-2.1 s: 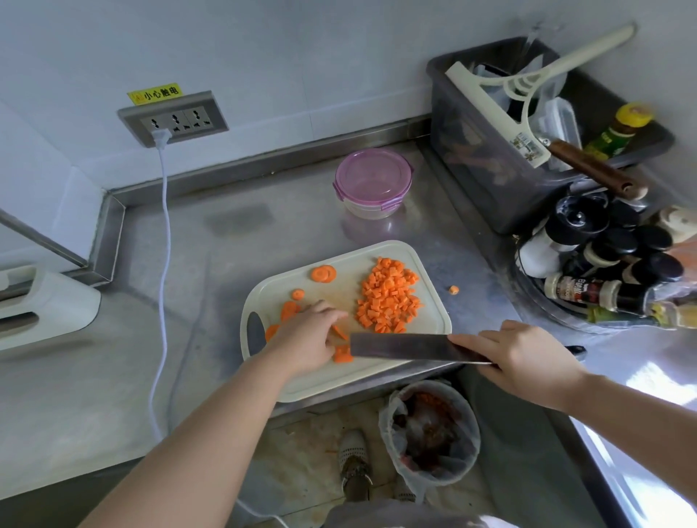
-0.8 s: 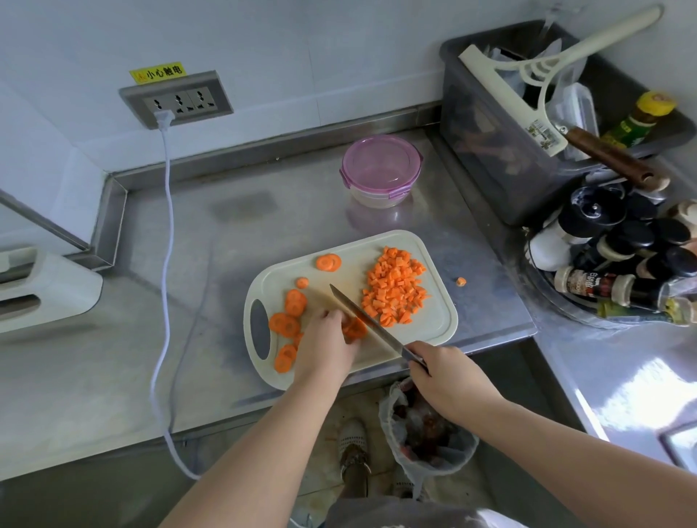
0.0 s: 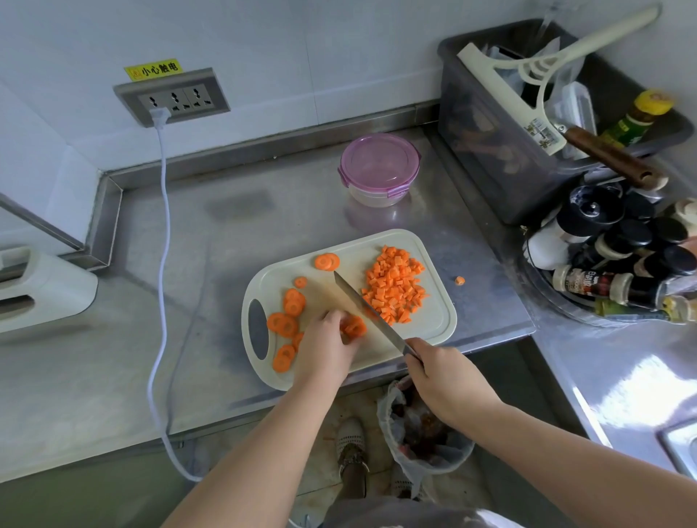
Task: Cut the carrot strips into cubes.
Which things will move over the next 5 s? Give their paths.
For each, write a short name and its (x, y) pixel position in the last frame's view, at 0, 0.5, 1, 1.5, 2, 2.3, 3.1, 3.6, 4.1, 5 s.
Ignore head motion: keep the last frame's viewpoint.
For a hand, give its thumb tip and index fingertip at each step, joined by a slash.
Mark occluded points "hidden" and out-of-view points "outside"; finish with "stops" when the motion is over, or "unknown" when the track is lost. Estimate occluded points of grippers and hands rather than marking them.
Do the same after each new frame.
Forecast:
kitchen knife with black handle: (390, 332) (383, 341) (376, 344) (393, 330) (383, 340) (384, 341) (375, 346) (373, 348) (388, 340) (437, 317)
bunch of carrot strips: (353, 327) (353, 328) (352, 328) (350, 331) (350, 330) (350, 330) (349, 331) (349, 330) (355, 323) (385, 317)
left hand: (361, 328)/(349, 315) (356, 328)/(348, 322) (352, 328)/(344, 325) (357, 328)/(349, 319) (343, 326)/(344, 318) (336, 329)/(342, 316) (335, 327)/(336, 320) (334, 326)/(336, 317) (357, 323)/(348, 311) (371, 292)/(396, 288)
right hand: (407, 349)/(402, 353) (402, 358)/(396, 354) (401, 368)/(394, 358) (408, 348)/(410, 362) (400, 355)/(395, 358) (401, 355)/(397, 359) (397, 364)/(389, 361) (397, 367)/(390, 363) (406, 358)/(402, 357) (474, 362)/(466, 336)

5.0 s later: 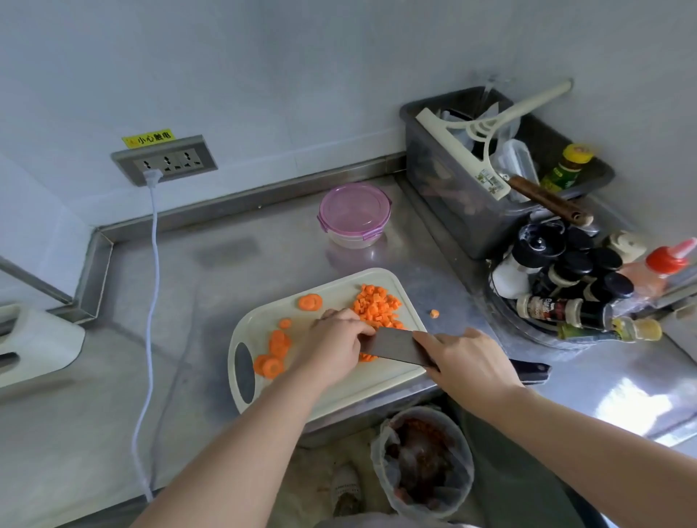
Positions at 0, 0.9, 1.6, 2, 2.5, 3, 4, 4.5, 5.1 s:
kitchen knife with black handle: (414, 349) (418, 325) (407, 312) (398, 309) (399, 303) (393, 309) (388, 333) (387, 336) (367, 329)
stack of carrot slices: (310, 303) (310, 303) (315, 303) (311, 304) (313, 303) (316, 318) (320, 369) stops
left hand: (351, 329)/(375, 324) (366, 338)/(370, 294) (309, 309)/(312, 299) (311, 311)/(307, 294) (300, 304)/(297, 286) (318, 324)/(322, 308) (295, 347)/(296, 348) (287, 347)/(283, 336) (279, 341)/(271, 338)
right hand: (451, 391)/(441, 366) (431, 335)/(439, 355) (409, 319)/(420, 341) (402, 318)/(410, 338) (402, 312)/(405, 330) (399, 320)/(403, 339) (393, 341)/(406, 360) (396, 347)/(407, 363) (369, 339)/(382, 359)

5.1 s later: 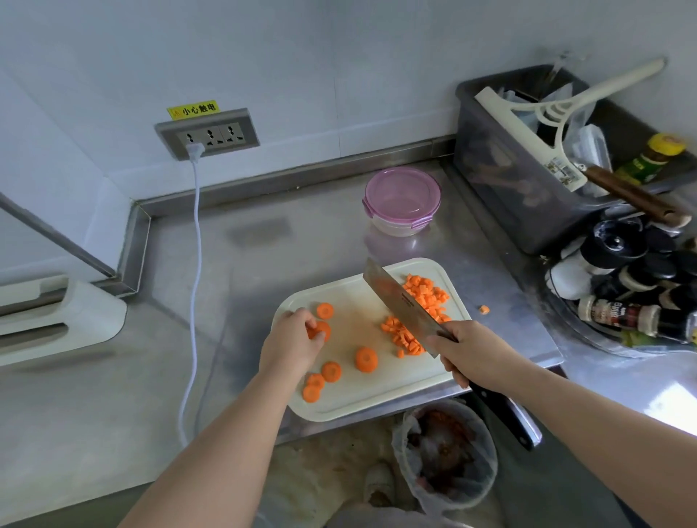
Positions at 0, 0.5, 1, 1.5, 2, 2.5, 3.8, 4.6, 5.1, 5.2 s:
kitchen knife with black handle: (423, 323) (422, 330) (429, 330) (432, 347) (412, 364) (410, 358) (403, 362) (397, 357) (386, 356) (386, 356)
left hand: (322, 329)/(314, 325) (303, 329)/(300, 324) (326, 320)/(321, 315) (375, 363)/(363, 340) (379, 365)/(366, 334) (377, 349)/(371, 344) (370, 345)/(360, 336) (363, 344)/(360, 340) stops
right hand: (425, 335)/(438, 356) (425, 343)/(435, 363) (432, 342)/(447, 364) (437, 359)/(452, 378) (421, 375)/(432, 397) (419, 373)/(431, 394) (410, 377)/(409, 388) (407, 366)/(410, 382) (401, 375)/(393, 351) (401, 376)/(392, 355)

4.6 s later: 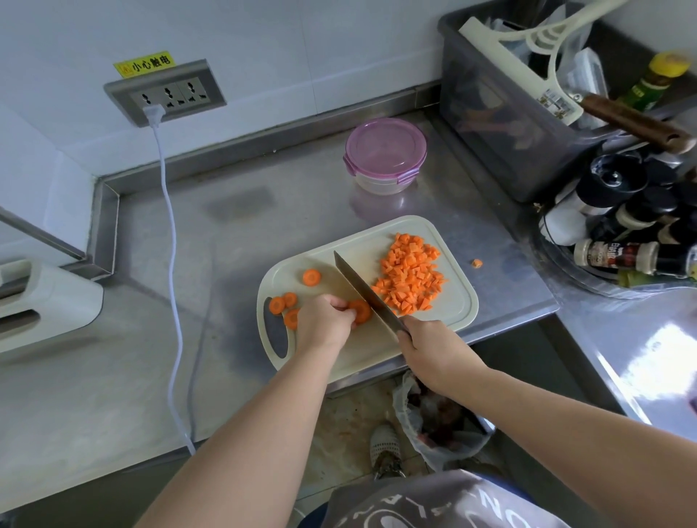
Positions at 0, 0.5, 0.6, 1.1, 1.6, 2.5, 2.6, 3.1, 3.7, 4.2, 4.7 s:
kitchen knife with black handle: (388, 317) (377, 317) (377, 317) (379, 317) (377, 298) (403, 279) (400, 280) (383, 314) stops
left hand: (354, 308)/(350, 303) (357, 308)/(355, 307) (357, 307)/(354, 305) (354, 309)/(353, 305) (354, 306)/(354, 305) (354, 316)/(350, 298) (354, 316)/(343, 300) (334, 308)/(327, 313) (357, 316)/(346, 315) (357, 317)/(345, 302) (353, 307)/(347, 307)
right hand: (399, 325)/(403, 341) (394, 335)/(384, 312) (393, 335)/(384, 316) (394, 336)/(390, 332) (394, 318)/(391, 319) (416, 297)/(418, 309) (413, 299)/(417, 311) (395, 326)/(393, 334) (390, 326)/(390, 334) (391, 331)/(389, 334) (398, 339)/(390, 322)

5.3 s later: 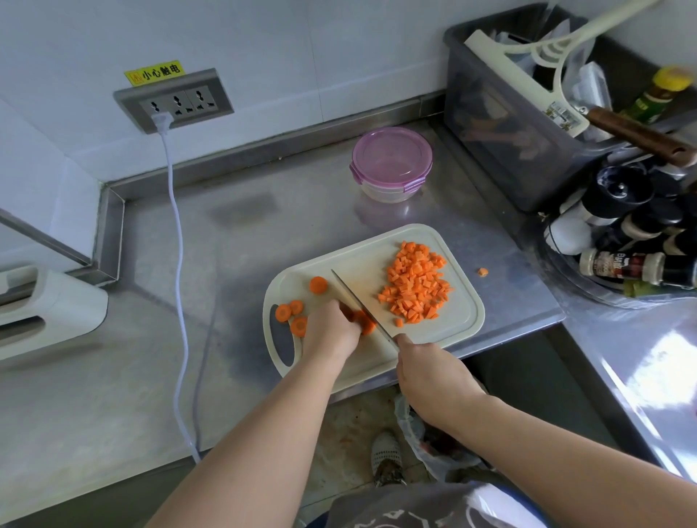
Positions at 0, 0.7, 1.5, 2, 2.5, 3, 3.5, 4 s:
kitchen knife with black handle: (382, 330) (389, 316) (447, 291) (446, 293) (407, 316) (397, 320) (391, 321) (405, 311)
left hand: (363, 312)/(350, 310) (335, 299)/(335, 297) (372, 307)/(381, 296) (373, 307)/(371, 298) (366, 302)/(356, 292) (364, 301)/(356, 298) (353, 300)/(354, 298) (364, 296)/(361, 293)
right hand: (408, 360)/(398, 341) (418, 343)/(408, 326) (472, 311)/(454, 287) (466, 312)/(450, 291) (422, 332)/(421, 344) (411, 336)/(409, 340) (417, 356)/(406, 333) (420, 332)/(418, 338)

